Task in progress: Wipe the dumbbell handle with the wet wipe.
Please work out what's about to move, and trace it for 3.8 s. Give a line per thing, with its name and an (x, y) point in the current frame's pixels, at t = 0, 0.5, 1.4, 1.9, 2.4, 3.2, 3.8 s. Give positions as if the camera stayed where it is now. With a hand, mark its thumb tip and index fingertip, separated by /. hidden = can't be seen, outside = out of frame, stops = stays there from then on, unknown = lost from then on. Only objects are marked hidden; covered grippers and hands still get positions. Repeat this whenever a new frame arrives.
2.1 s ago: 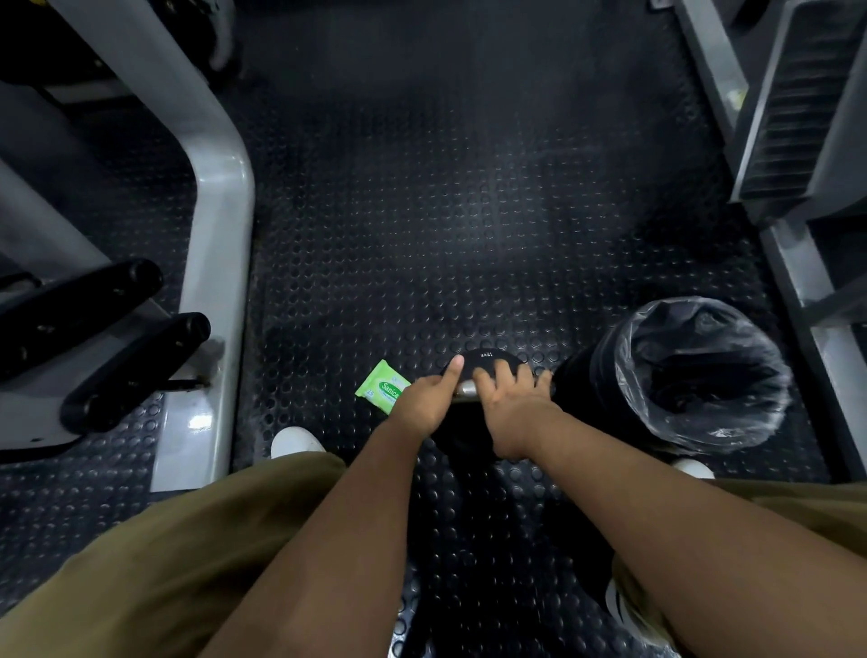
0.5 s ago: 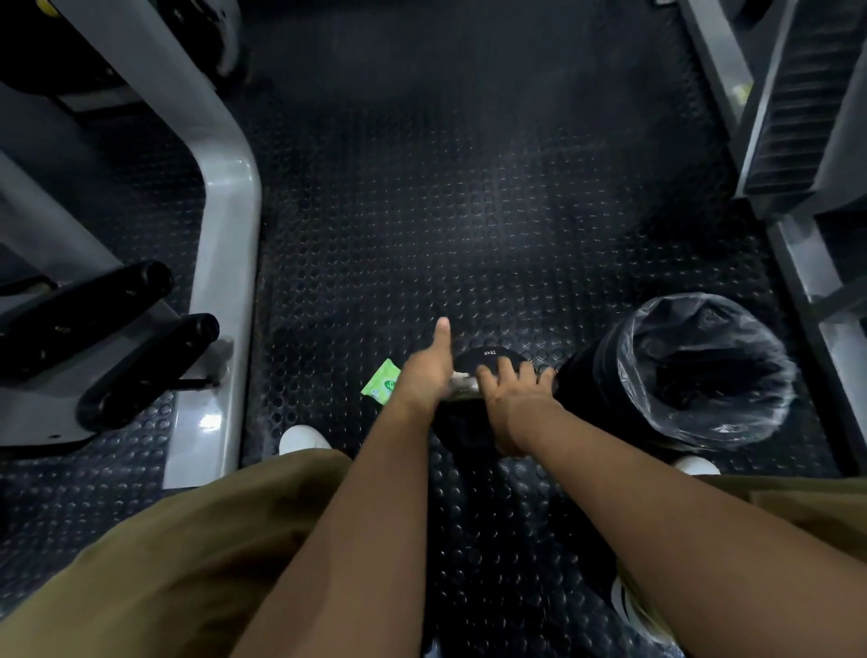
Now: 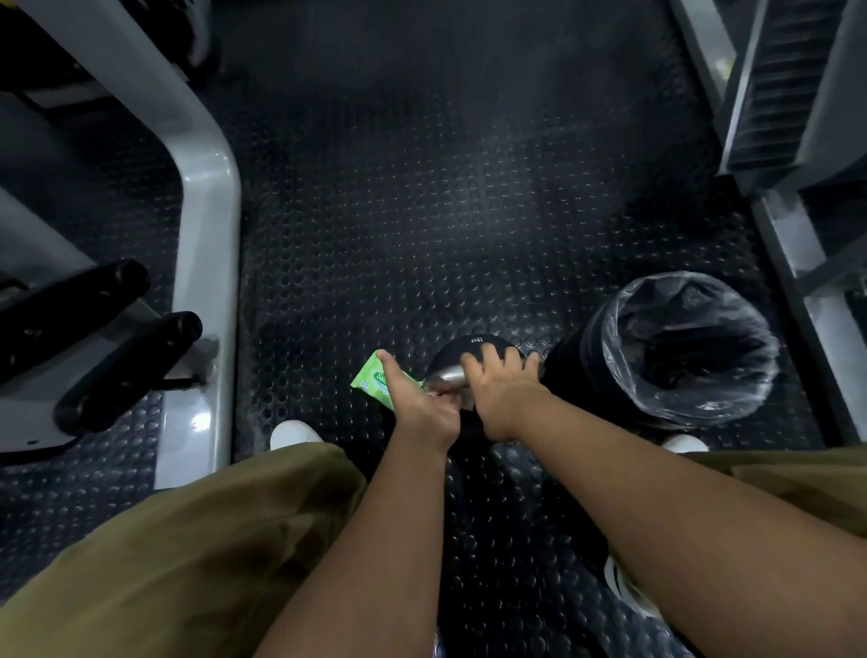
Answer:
left hand: (389, 342)/(440, 368) (390, 345)/(434, 370) (395, 351)/(438, 369) (389, 349)/(436, 370) (396, 348)/(455, 375) (386, 352)/(450, 388) (387, 346)/(450, 387)

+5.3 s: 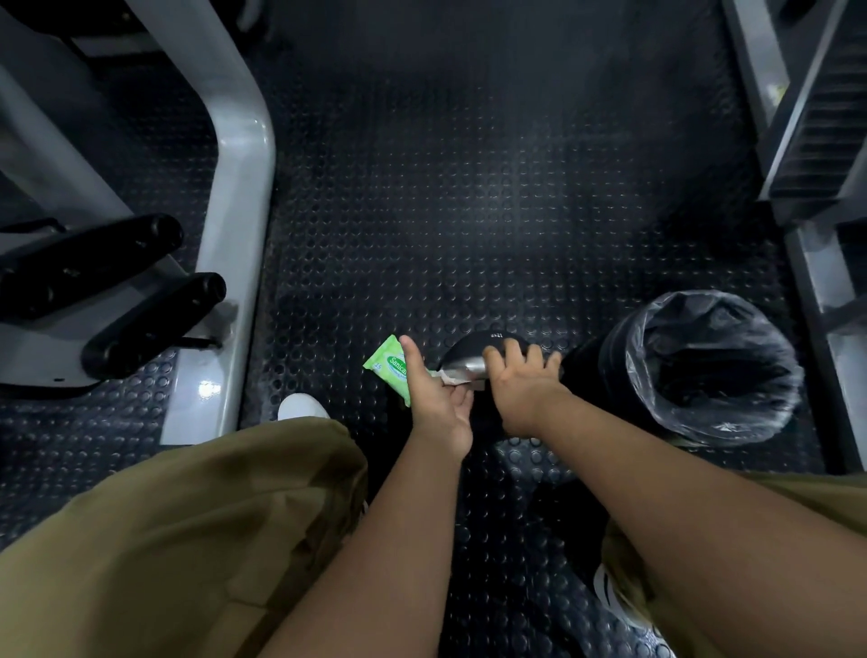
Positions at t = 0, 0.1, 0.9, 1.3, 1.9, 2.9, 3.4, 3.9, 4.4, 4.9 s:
white wet wipe: (455, 380) (461, 375) (466, 384) (453, 376) (458, 384) (465, 387) (462, 322) (504, 420) (464, 393) (473, 386)
left hand: (414, 330)/(453, 362) (420, 329)/(449, 359) (420, 326)/(464, 354) (405, 316)/(451, 354) (395, 325)/(457, 372) (459, 354)/(457, 375) (453, 299)/(453, 292) (469, 389)/(477, 360) (465, 368)/(476, 358) (465, 367)/(466, 366)
right hand: (515, 426)/(491, 352) (515, 424)/(492, 352) (517, 423)/(491, 349) (517, 423)/(491, 347) (513, 422)/(492, 347) (496, 422)/(489, 353) (489, 303)/(473, 320) (505, 419)/(512, 419) (462, 399)/(452, 391) (468, 407)/(461, 373)

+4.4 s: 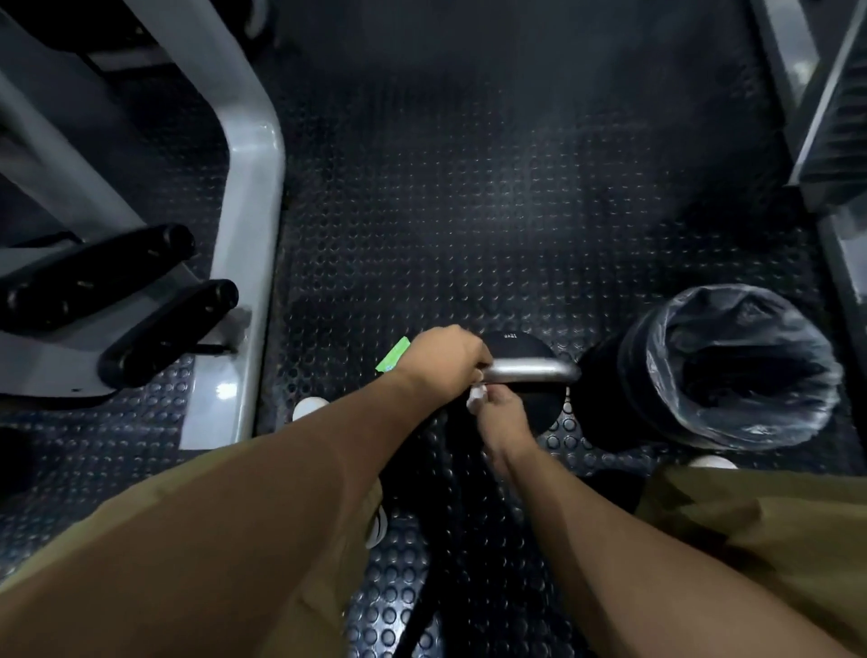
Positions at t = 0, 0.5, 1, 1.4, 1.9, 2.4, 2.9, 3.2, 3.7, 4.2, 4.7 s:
left hand: (477, 371)/(488, 361) (477, 370)/(478, 369) (474, 370)/(476, 372) (475, 369)/(478, 370) (475, 367)/(475, 368) (470, 373)/(470, 373) (466, 370)/(469, 369) (459, 366)/(469, 363) (459, 366)/(468, 366) (468, 369)/(467, 369) (470, 369)/(468, 371)
right hand: (475, 403)/(464, 395) (481, 411)/(473, 375) (483, 416)/(467, 386) (474, 419)/(461, 398) (462, 418)/(453, 403) (464, 398)/(456, 398) (480, 413)/(462, 390) (482, 416)/(466, 387) (477, 414)/(462, 386) (464, 415)/(454, 401) (465, 416)/(457, 398)

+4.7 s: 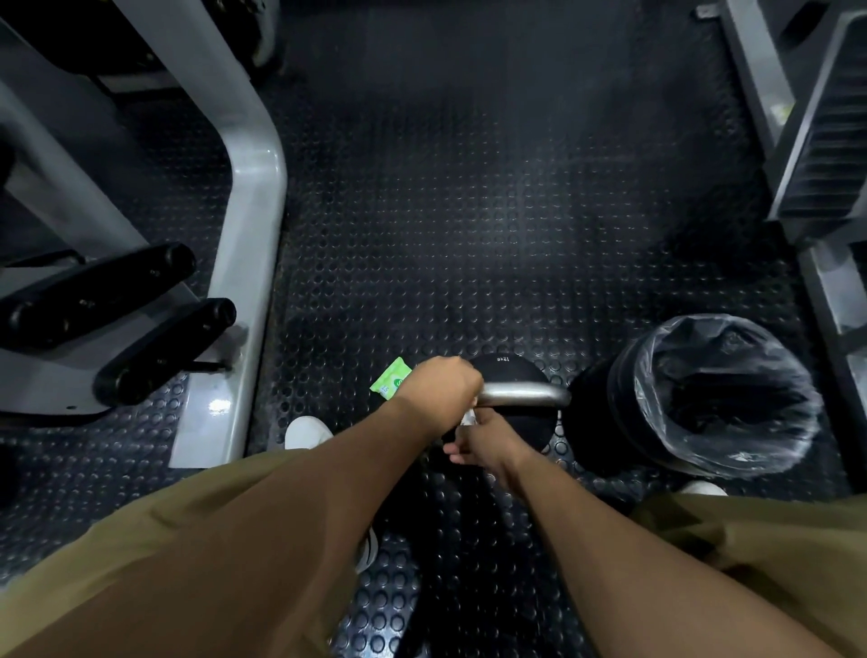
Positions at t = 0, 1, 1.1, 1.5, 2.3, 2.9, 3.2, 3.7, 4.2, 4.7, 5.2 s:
white wet wipe: (469, 417) (467, 420) (470, 420) (475, 415) (471, 421) (470, 418) (475, 388) (470, 415) stops
right hand: (457, 438)/(450, 420) (454, 440)/(452, 416) (455, 444)/(455, 418) (465, 434)/(454, 411) (452, 447)/(455, 417) (453, 445)/(451, 430) (471, 430)/(461, 406) (452, 439)/(450, 413) (455, 440)/(452, 424) (455, 442)/(451, 425) (460, 441)/(455, 415)

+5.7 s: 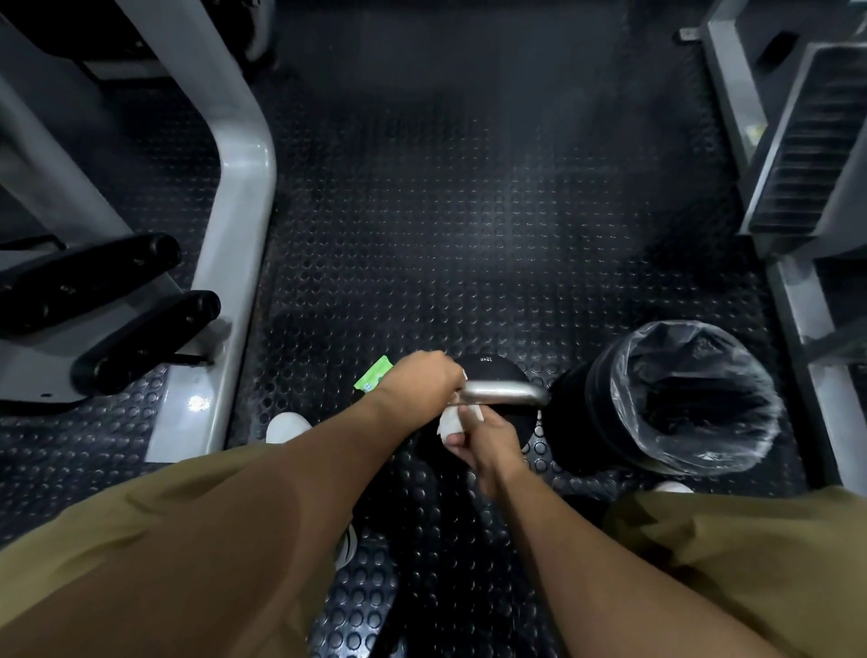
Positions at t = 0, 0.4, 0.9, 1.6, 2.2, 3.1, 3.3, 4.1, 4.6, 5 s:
white wet wipe: (457, 421) (446, 414) (419, 341) (510, 387) (469, 388) (459, 390) (490, 381) (499, 389) (508, 389) (482, 388)
left hand: (444, 386)/(446, 392) (430, 363)/(419, 389) (418, 335)/(425, 372) (507, 415)/(498, 370) (470, 396)/(486, 354) (453, 399)/(470, 357) (484, 392)/(511, 350) (483, 392)/(501, 357) (493, 389)/(511, 355) (469, 392)/(482, 359)
right hand: (461, 412)/(451, 406) (460, 418)/(451, 415) (528, 398)/(531, 360) (520, 429)/(521, 385) (523, 442)/(520, 389) (523, 440)/(520, 386) (512, 439)/(519, 378) (513, 440)/(518, 384) stops

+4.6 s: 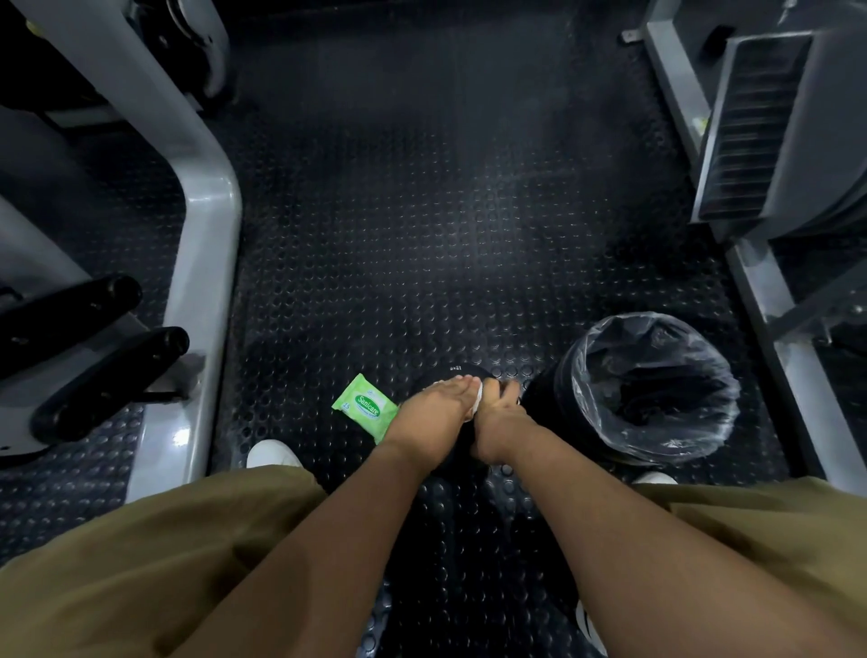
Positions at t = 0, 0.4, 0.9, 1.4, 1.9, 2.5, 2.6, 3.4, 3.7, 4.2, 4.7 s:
white wet wipe: (473, 396) (448, 398) (441, 400) (469, 398) (465, 397) (454, 398) (469, 400) (470, 398) (461, 398) (477, 398) (482, 390)
left hand: (457, 398)/(473, 363) (434, 403)/(446, 370) (419, 403)/(439, 364) (451, 404)/(469, 364) (452, 406)/(461, 388) (445, 411)/(454, 391) (452, 407)/(461, 394) (458, 406)/(465, 386) (451, 410)/(461, 378) (469, 401)/(481, 368) (467, 401)/(475, 375)

